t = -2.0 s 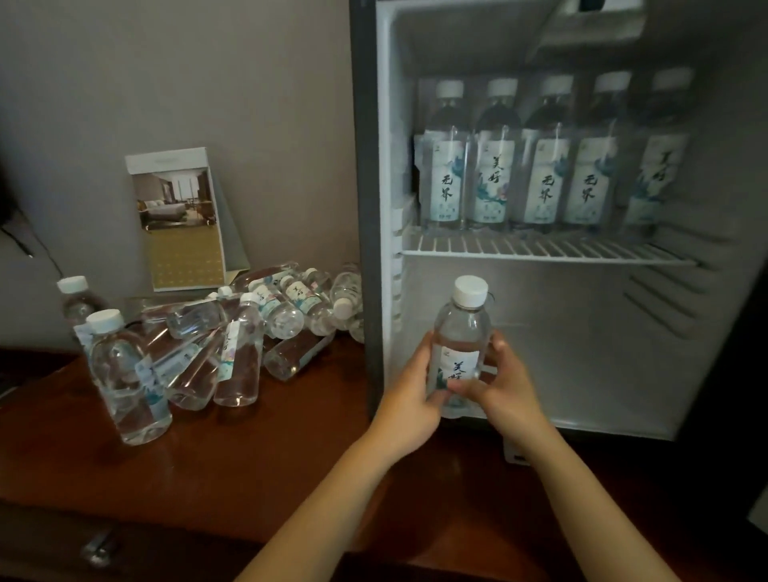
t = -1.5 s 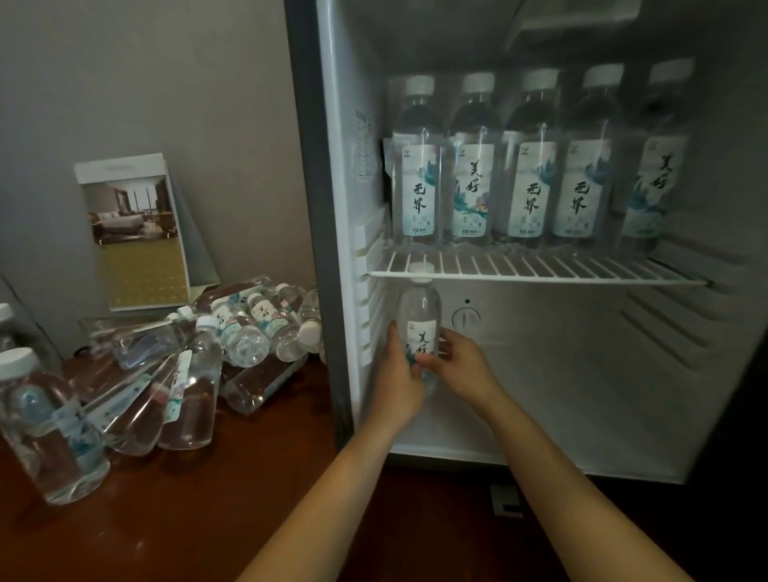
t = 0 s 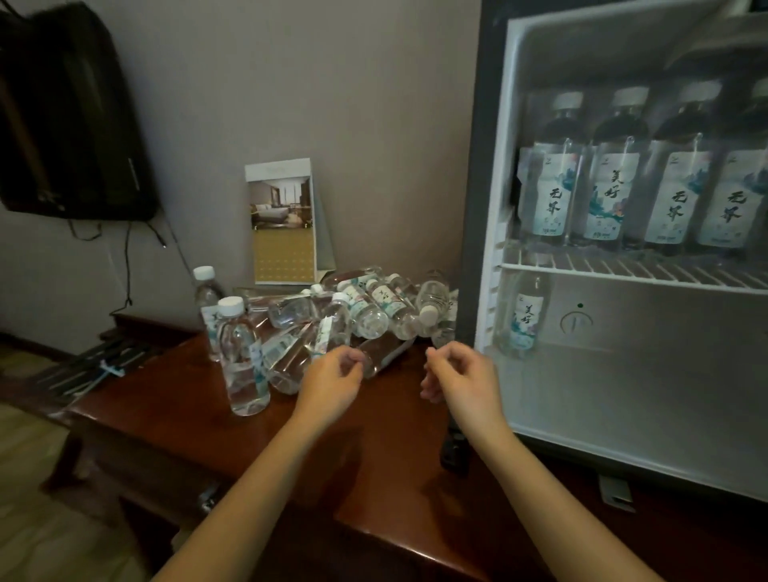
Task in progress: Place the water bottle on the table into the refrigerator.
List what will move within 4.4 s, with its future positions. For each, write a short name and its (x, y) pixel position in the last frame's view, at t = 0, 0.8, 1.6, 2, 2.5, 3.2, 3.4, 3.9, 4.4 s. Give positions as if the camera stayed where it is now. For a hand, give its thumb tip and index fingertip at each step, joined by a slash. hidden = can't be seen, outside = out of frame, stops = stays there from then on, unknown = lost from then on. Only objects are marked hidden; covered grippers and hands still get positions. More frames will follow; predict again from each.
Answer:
clear water bottle with white cap: (332, 332) (337, 348) (371, 394) (469, 409) (595, 367) (575, 329) (575, 325) (569, 315) (567, 317)
left hand: (360, 363)/(368, 361) (358, 397)/(327, 378) (386, 474)/(379, 397) (482, 486)/(475, 399) (618, 426)/(587, 364) (581, 363)/(554, 332) (577, 354)/(547, 331) (554, 347)/(555, 327) (545, 355)/(544, 334)
right hand: (428, 350)/(426, 372) (326, 376)/(336, 366) (367, 440)/(374, 394) (469, 466)/(474, 396) (591, 408)/(597, 360) (572, 349)/(582, 333) (573, 342)/(582, 332) (563, 332)/(574, 322) (570, 343)/(585, 339)

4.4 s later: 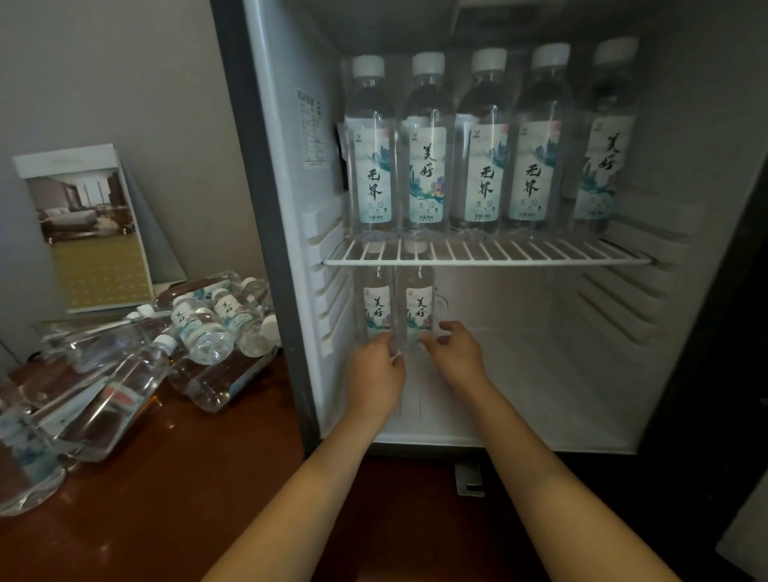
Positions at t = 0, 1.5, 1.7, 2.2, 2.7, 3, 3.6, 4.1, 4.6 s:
clear water bottle with white cap: (200, 330) (200, 330) (193, 338) (185, 362) (191, 382) (249, 415) (446, 362) (448, 353) (467, 320)
left hand: (397, 349)/(396, 326) (182, 345)/(197, 346) (176, 348)/(183, 350) (176, 347)/(195, 371) (218, 436)/(199, 381) (263, 486)/(246, 405) (444, 411)/(432, 357) (453, 392)/(441, 348) (470, 344)/(456, 340)
right hand: (422, 331)/(439, 322) (183, 340)/(219, 327) (177, 350)/(205, 342) (205, 355)/(192, 366) (173, 394)/(180, 371) (217, 473)/(227, 401) (434, 398)/(441, 351) (449, 374)/(444, 337) (475, 342)/(483, 323)

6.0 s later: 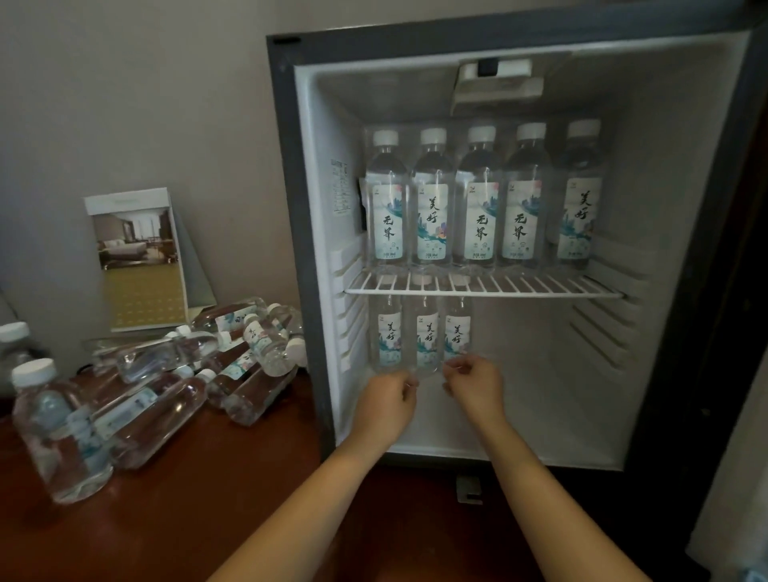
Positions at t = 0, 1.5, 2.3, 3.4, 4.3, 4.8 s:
clear water bottle with white cap: (264, 344) (259, 340) (236, 417) (427, 411) (502, 350) (494, 331)
left hand: (411, 382)/(416, 375) (234, 387)/(247, 375) (218, 398)/(241, 408) (423, 445)/(415, 393) (496, 363)/(490, 348) (467, 353)/(470, 339)
right hand: (446, 371)/(441, 367) (257, 354)/(286, 335) (219, 426)/(237, 428) (395, 483)/(411, 417) (481, 384)/(495, 365) (470, 360)/(499, 345)

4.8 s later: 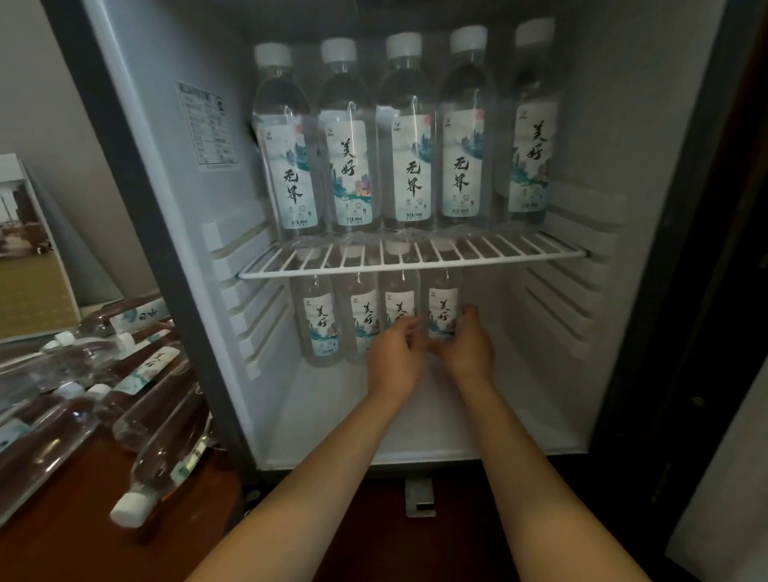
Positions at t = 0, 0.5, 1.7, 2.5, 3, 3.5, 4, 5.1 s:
clear water bottle with white cap: (144, 378) (144, 378) (144, 378) (139, 371) (128, 376) (53, 377) outside (488, 366)
left hand: (412, 333)/(415, 316) (350, 352)/(346, 321) (117, 434)/(120, 417) (141, 371)/(110, 394) (148, 375)/(114, 395) (74, 398)/(39, 399) (29, 530)/outside (483, 410)/(472, 352)
right hand: (417, 340)/(449, 319) (412, 333)/(449, 311) (178, 439)/(174, 452) (137, 393)/(150, 381) (150, 401)/(152, 387) (40, 370)/(81, 395) outside/(45, 395) (469, 400)/(484, 338)

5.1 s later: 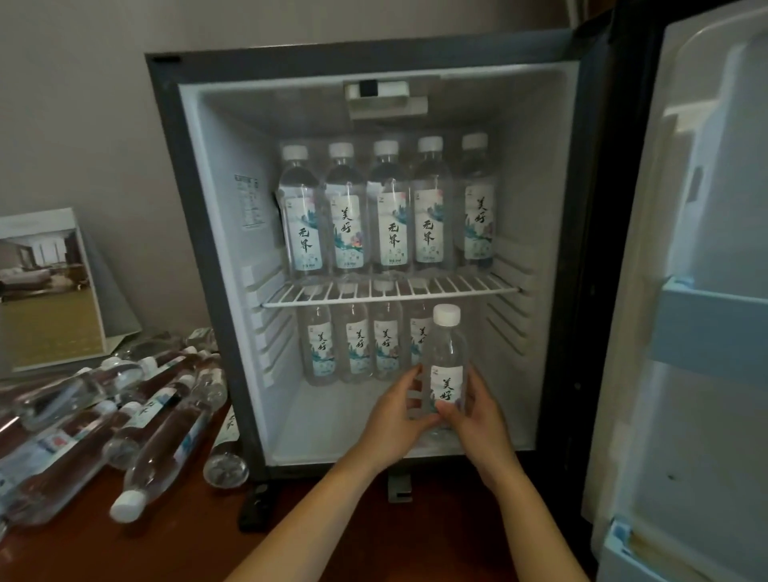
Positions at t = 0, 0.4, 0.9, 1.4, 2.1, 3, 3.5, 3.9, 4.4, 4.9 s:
clear water bottle with white cap: (446, 372) (463, 347) (459, 330) stops
clear water bottle with white cap: (66, 468) (66, 468) (66, 468) (66, 468) (66, 468) (83, 452) (104, 459) (89, 496) (98, 520) (152, 521)
left hand: (448, 412)/(438, 365) (456, 380)/(440, 347) (447, 363)/(452, 340) (419, 378)/(425, 347) (204, 460)/(218, 452) (62, 474)/(13, 471) (103, 492)/(66, 475) (80, 548)/(35, 527) outside/(49, 581) outside/(102, 540)
right hand: (438, 405)/(449, 355) (461, 369)/(477, 353) (457, 351)/(459, 338) (457, 356)/(465, 350) (250, 426)/(249, 456) (83, 520)/(78, 489) (136, 500)/(118, 483) (136, 516)/(125, 508) (65, 527)/(123, 459) (105, 572)/(171, 464)

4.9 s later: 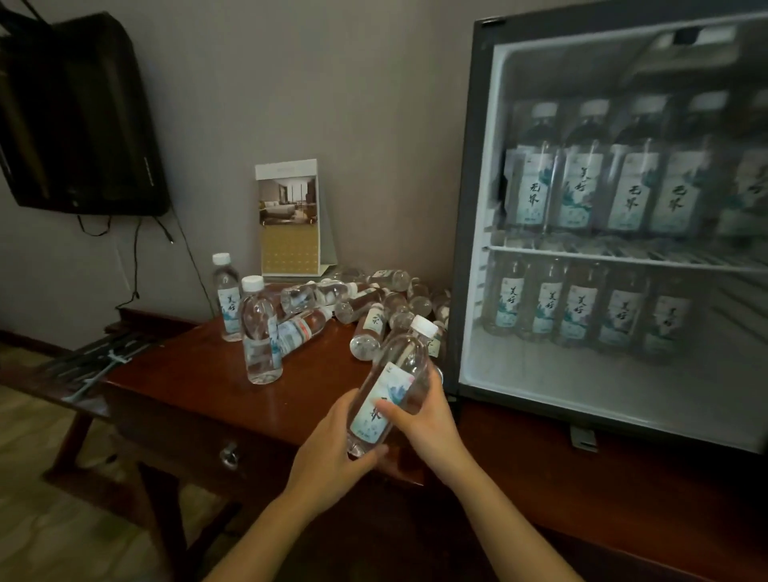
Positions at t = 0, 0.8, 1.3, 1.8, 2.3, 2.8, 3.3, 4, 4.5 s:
clear water bottle with white cap: (389, 389) (590, 369) (556, 332) (515, 313) (505, 304) stops
clear water bottle with white cap: (437, 340) (437, 340) (437, 340) (437, 340) (437, 340) (437, 340) (437, 340) (430, 349) (428, 373)
left hand: (393, 446)/(371, 385) (602, 425)/(573, 361) (564, 373)/(539, 324) (520, 349)/(502, 319) (504, 351)/(483, 309) (494, 365)/(505, 350) (387, 383)/(388, 368) (438, 361)/(423, 341) (437, 396)/(420, 373)
right hand: (375, 405)/(410, 352) (573, 399)/(610, 358) (540, 353)/(566, 318) (517, 334)/(525, 317) (504, 324)/(514, 315) (528, 328)/(520, 333) (423, 370)/(422, 385) (453, 370)/(446, 377) (453, 379)/(447, 378)

